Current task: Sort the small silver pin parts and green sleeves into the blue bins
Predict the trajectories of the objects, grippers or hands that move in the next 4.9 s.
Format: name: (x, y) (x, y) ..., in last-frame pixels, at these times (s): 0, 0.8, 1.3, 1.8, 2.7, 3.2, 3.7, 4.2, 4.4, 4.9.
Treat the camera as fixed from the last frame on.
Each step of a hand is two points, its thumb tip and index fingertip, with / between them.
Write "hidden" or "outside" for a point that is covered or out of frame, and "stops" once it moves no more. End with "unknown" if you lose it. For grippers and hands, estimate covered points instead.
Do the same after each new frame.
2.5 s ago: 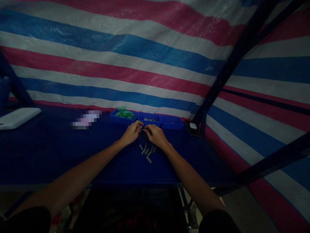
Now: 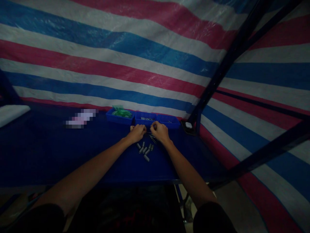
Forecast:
thin silver pin: hidden hidden hidden hidden (144, 128) (154, 118) hidden hidden hidden hidden
thin silver pin: hidden hidden hidden hidden hidden hidden (139, 129) (144, 126) (153, 119) hidden
left hand: (145, 131)/(146, 132) (144, 126)/(143, 125) (157, 133)/(159, 127) (147, 139)/(153, 138) (142, 127)/(143, 123) (137, 127)/(137, 126) (137, 129)/(138, 131) (142, 125)/(143, 128) (141, 127)/(141, 129) (140, 135)/(140, 135)
right hand: (152, 126)/(152, 126) (150, 128)/(149, 126) (168, 116)/(171, 114) (153, 125)/(152, 126) (145, 130)/(144, 126) (158, 119)/(156, 121) (155, 123)/(156, 120) (146, 127)/(145, 128) (156, 119)/(154, 123) (158, 122)/(157, 122)

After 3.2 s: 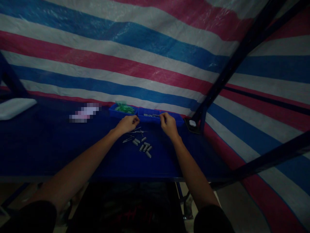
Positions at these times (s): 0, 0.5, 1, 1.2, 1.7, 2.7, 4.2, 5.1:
thin silver pin: hidden (141, 126) (146, 123) (156, 116) hidden hidden hidden hidden
thin silver pin: hidden hidden hidden hidden hidden (147, 134) (146, 125) hidden
left hand: (139, 124)/(139, 123) (139, 126)/(140, 127) (144, 122)/(145, 125) (143, 124)/(143, 126) (142, 132)/(142, 131) (143, 133)/(143, 134) (144, 126)/(143, 124) (141, 128)/(141, 129)
right hand: (161, 116)/(159, 118) (158, 120)/(158, 118) (148, 124)/(148, 125) (159, 116)/(157, 120) (161, 120)/(160, 119) (175, 117)/(178, 113) (148, 126)/(147, 124) (150, 125)/(150, 122)

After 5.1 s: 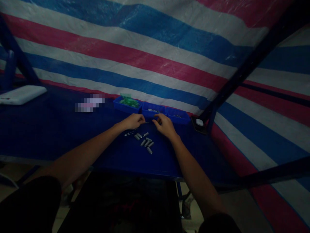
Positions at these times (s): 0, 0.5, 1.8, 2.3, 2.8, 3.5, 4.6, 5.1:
thin silver pin: (148, 122) (149, 118) (165, 108) hidden hidden hidden hidden hidden
thin silver pin: hidden hidden hidden (142, 121) (157, 111) hidden hidden hidden
thin silver pin: hidden hidden hidden hidden hidden (149, 125) (185, 107) hidden
thin silver pin: hidden hidden hidden hidden hidden hidden (148, 126) (147, 120)
left hand: (144, 122)/(144, 123) (145, 118)/(144, 121) (137, 122)/(138, 123) (138, 122)/(138, 124) (137, 124)/(135, 125) (147, 126)/(148, 124) (145, 125)/(145, 123) (147, 116)/(146, 122)
right hand: (154, 120)/(153, 117) (154, 117)/(154, 119) (168, 110)/(167, 111) (154, 118)/(154, 116) (159, 112)/(159, 112) (151, 124)/(152, 119) (184, 107)/(184, 106) (149, 122)/(148, 120)

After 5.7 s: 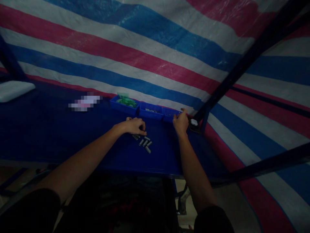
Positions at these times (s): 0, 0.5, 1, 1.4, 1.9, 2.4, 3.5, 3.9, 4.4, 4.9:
short metal sleeve: (144, 128) (143, 122) (169, 105) hidden hidden hidden hidden hidden hidden hidden
short metal sleeve: hidden (138, 135) (138, 135) (138, 135) (138, 135) (138, 135) (143, 122) (157, 111) hidden hidden
short metal sleeve: (135, 137) (135, 137) (135, 137) (135, 137) (135, 137) (135, 137) (135, 137) (135, 137) (140, 128) (149, 113)
left hand: (146, 134)/(143, 132) (142, 122)/(141, 125) (147, 128)/(145, 129) (149, 139)/(150, 139) (149, 136)/(149, 137) (145, 123)/(146, 127) (143, 122)/(141, 125) (142, 123)/(143, 122) (140, 128)/(141, 129) (145, 113)/(144, 116)
right hand: (176, 115)/(181, 109) (147, 124)/(146, 118) (170, 107)/(168, 107) (165, 111)/(166, 111) (155, 116)/(156, 112) (146, 122)/(146, 121) (146, 123)/(146, 119) (162, 112)/(158, 113) (156, 117)/(156, 113) (153, 115)/(150, 118)

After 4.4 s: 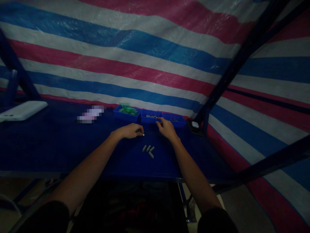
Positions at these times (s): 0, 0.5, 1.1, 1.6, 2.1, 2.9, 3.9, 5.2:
short metal sleeve: (142, 135) (150, 119) hidden hidden hidden hidden hidden hidden
short metal sleeve: (144, 148) (144, 148) (144, 148) (144, 148) (144, 148) (144, 148) (139, 143) hidden
short metal sleeve: (148, 148) (148, 148) (148, 148) (148, 148) (148, 148) (146, 124) hidden hidden
short metal sleeve: (152, 149) (152, 149) (149, 142) (147, 137) (144, 129) hidden hidden hidden
short metal sleeve: (151, 155) (151, 155) (151, 155) (151, 155) (151, 155) (151, 155) (151, 155) (152, 138)
left hand: (142, 135)/(143, 135) (146, 120)/(145, 123) (158, 148)/(156, 139) (150, 137)/(149, 137) (144, 128)/(144, 123) (143, 124)/(145, 122) (136, 146)/(142, 145) (150, 139)/(152, 139)
right hand: (157, 122)/(156, 119) (153, 121)/(151, 124) (159, 120)/(159, 118) (152, 126)/(151, 124) (144, 131)/(144, 130) (150, 123)/(150, 121) (157, 117)/(160, 116) (159, 115)/(158, 111)

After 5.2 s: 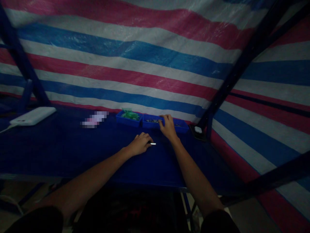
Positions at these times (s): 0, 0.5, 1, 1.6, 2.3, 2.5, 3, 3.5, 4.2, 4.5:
blue bin of metal sleeves: (153, 122) (153, 122) (153, 122) (153, 124) (149, 127) (149, 127) (152, 126) (155, 125) (158, 125) (158, 126)
blue bin of thin pins: (178, 126) (178, 126) (178, 126) (178, 128) (175, 130) (175, 129) (174, 129) (172, 128) (172, 129) (170, 129)
short metal sleeve: (153, 144) (147, 127) hidden hidden hidden hidden hidden hidden hidden hidden
left hand: (151, 145)/(153, 144) (146, 127)/(148, 133) (152, 134)/(153, 129) (158, 135)/(155, 129) (149, 140)/(148, 132) (145, 134)/(146, 132) (148, 129)/(152, 127) (154, 129)/(159, 128) (159, 130)/(163, 122) (159, 130)/(163, 123)
right hand: (160, 120)/(159, 116) (150, 127)/(148, 127) (158, 131)/(159, 124) (170, 131)/(170, 128) (177, 136)/(180, 133) (173, 133)/(179, 133) (176, 131)/(178, 131) (173, 131)/(174, 128) (169, 131)/(171, 124) (167, 131)/(170, 123)

